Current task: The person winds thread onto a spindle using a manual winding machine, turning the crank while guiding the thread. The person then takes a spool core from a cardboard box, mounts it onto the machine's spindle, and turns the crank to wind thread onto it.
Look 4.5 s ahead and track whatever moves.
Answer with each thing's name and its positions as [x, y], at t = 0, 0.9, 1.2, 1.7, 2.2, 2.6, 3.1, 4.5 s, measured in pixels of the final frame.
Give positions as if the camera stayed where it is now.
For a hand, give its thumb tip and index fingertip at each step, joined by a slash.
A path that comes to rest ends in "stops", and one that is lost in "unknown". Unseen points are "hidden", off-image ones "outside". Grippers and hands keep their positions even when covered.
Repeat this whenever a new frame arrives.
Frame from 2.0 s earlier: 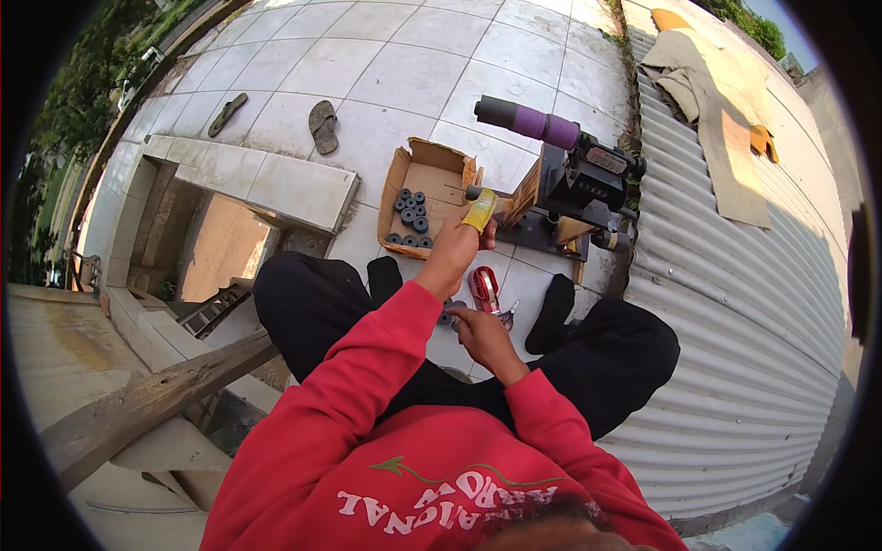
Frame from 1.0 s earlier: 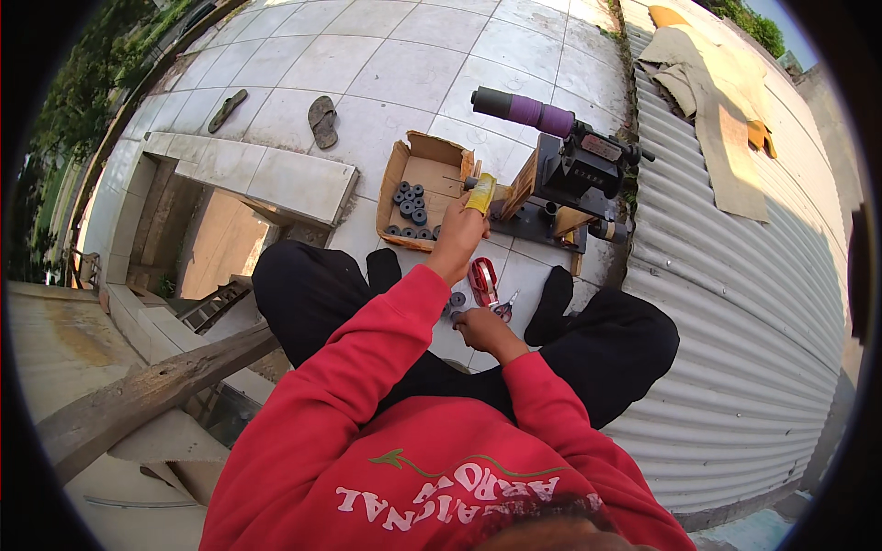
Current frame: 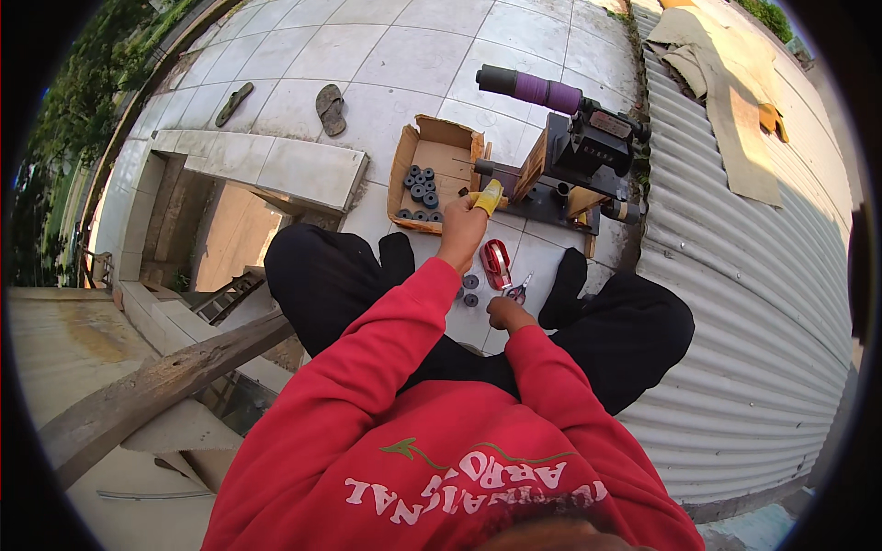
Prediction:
left hand: [479, 201]/[487, 198] [494, 173]/[507, 174] [472, 260]/[474, 256] [464, 295]/[455, 292] [448, 211]/[448, 201] [477, 212]/[487, 214] [456, 251]/[453, 237] [486, 180]/[498, 176]
right hand: [493, 312]/[485, 305] [484, 319]/[474, 314] [517, 196]/[511, 181] [519, 165]/[532, 133] [489, 229]/[483, 223] [501, 279]/[499, 273] [493, 221]/[485, 211] [468, 276]/[463, 272]

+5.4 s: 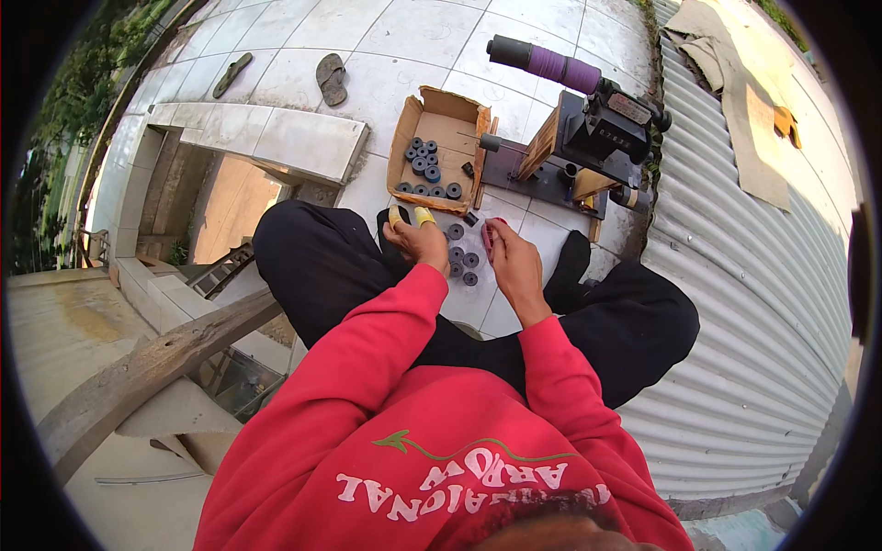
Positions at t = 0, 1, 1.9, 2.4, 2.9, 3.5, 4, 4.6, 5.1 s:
left hand: [429, 214]/[406, 209] [463, 227]/[456, 216] [472, 260]/[467, 252] [493, 167]/[503, 171] [482, 287]/[475, 287] [470, 178]/[473, 166] [495, 237]/[502, 239] [500, 167]/[503, 163] [489, 265]/[492, 264]
right hand: [498, 235]/[491, 223] [501, 194]/[492, 182] [541, 131]/[528, 120] [480, 298]/[474, 296] [537, 133]/[511, 126] [490, 236]/[478, 225] [531, 195]/[528, 179] [470, 278]/[463, 272] [544, 142]/[545, 127]

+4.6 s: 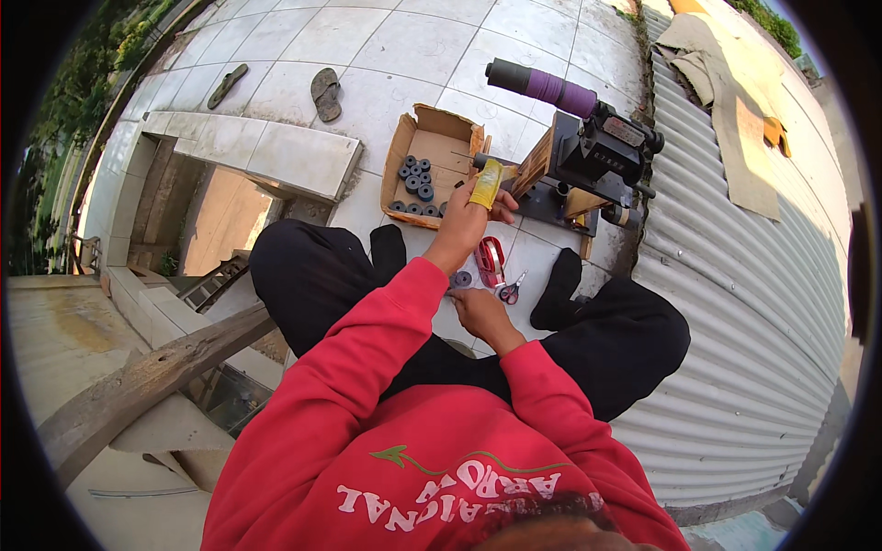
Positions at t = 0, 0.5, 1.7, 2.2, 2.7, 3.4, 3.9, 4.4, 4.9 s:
left hand: [491, 188]/[495, 184] [481, 285]/[483, 283] [455, 277]/[454, 267] [469, 206]/[482, 204] [445, 247]/[447, 231] [458, 271]/[462, 267] [439, 211]/[435, 197] [458, 229]/[466, 227] [423, 230]/[412, 214]
right hand: [462, 297]/[455, 291] [535, 164]/[536, 148] [510, 189]/[498, 179] [482, 291]/[474, 285] [486, 212]/[475, 199] [510, 213]/[507, 196] [472, 247]/[462, 236] [502, 233]/[498, 220] [467, 234]/[459, 225]

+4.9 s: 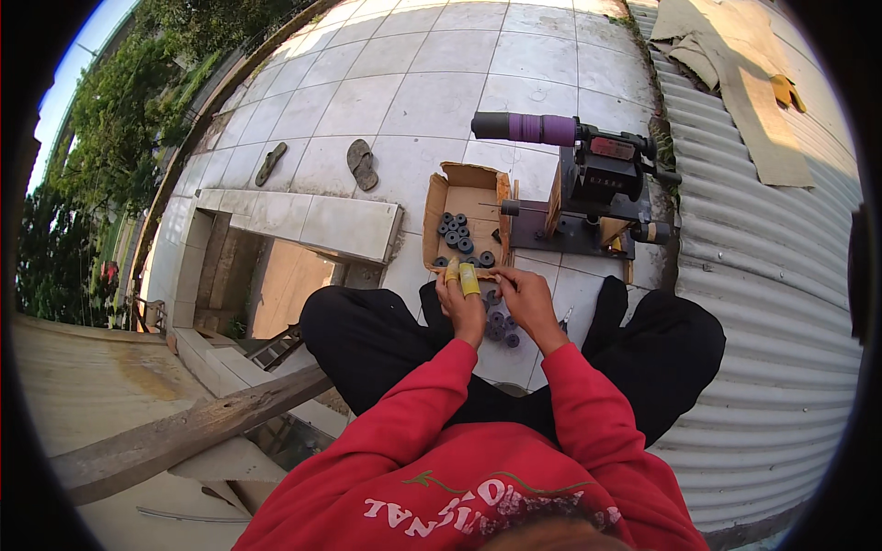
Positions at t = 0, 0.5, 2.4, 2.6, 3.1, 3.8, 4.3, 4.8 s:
black crank handle: [667, 176] [667, 176] [661, 155] [655, 180] [656, 168] [646, 191] [649, 189] [643, 203]
spindle with purple thread spool: [525, 128] [525, 128] [543, 133] [546, 132] [544, 132] [549, 133] stops
left hand: [463, 280]/[451, 266] [498, 253]/[501, 245] [523, 251]/[525, 238] [522, 238]/[526, 224] [526, 237]/[530, 224] [525, 238]/[529, 227] [530, 246]/[533, 231] [529, 261]/[533, 250]
right hand: [500, 279]/[492, 271] [500, 348]/[495, 348] [660, 156]/[656, 142] [653, 193]/[652, 181] [674, 183]/[673, 170] [659, 209]/[656, 197] [658, 203]/[657, 190] [653, 213]/[656, 214]

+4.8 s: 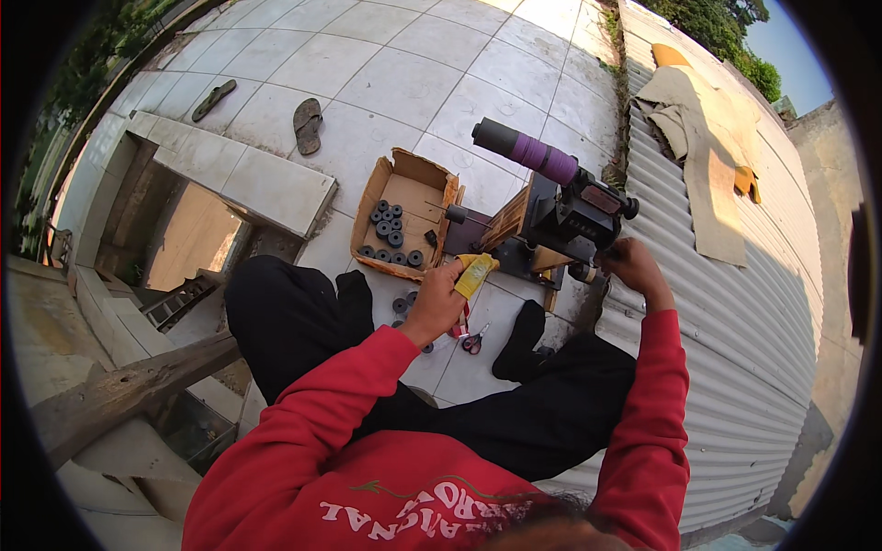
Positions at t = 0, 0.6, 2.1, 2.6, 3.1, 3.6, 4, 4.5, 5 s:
black crank handle: [606, 253] [635, 219] [604, 248] [630, 205] [625, 241] [614, 222] [621, 239] [610, 224] [638, 214]
spindle with purple thread spool: [526, 152] [521, 149] [512, 150] [511, 149] [513, 150] [506, 148] [510, 148] [508, 148] [515, 149]
right hand: [600, 258]/[601, 259] [631, 224]/[634, 216] [601, 253]/[606, 245] [623, 207]/[628, 196] [619, 248]/[624, 239] [606, 222]/[610, 212] [615, 249]/[622, 239] [605, 229]/[605, 218] [631, 219]/[636, 211]

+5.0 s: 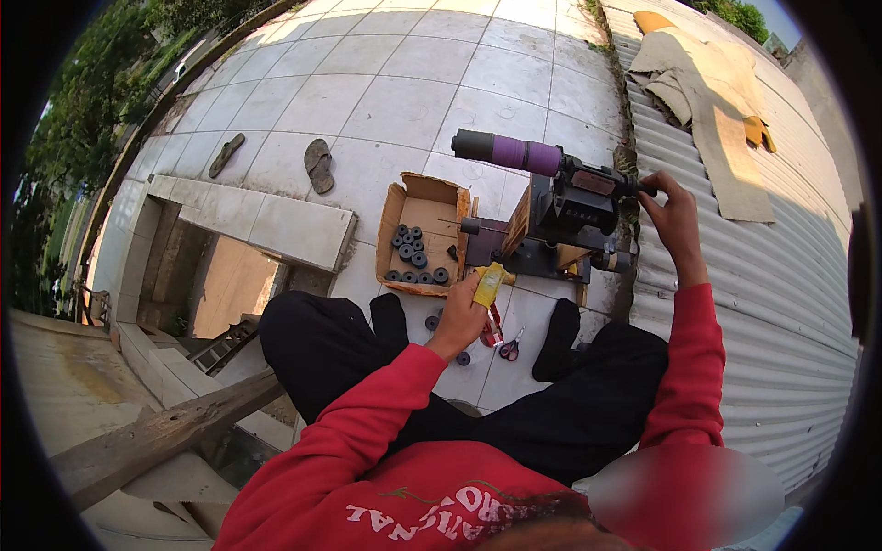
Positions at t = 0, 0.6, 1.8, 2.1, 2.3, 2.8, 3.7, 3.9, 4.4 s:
black crank handle: [644, 190] [626, 234] [640, 179] [624, 208] [622, 231] [636, 185] [635, 181] [623, 207] [641, 202]
right hand: [638, 197]/[642, 187] [624, 241]/[626, 231] [637, 187]/[641, 177] [615, 218]/[614, 207] [617, 241]/[622, 231] [624, 189]/[625, 177] [627, 186]/[627, 174] [613, 218]/[615, 208] [636, 212]/[641, 203]

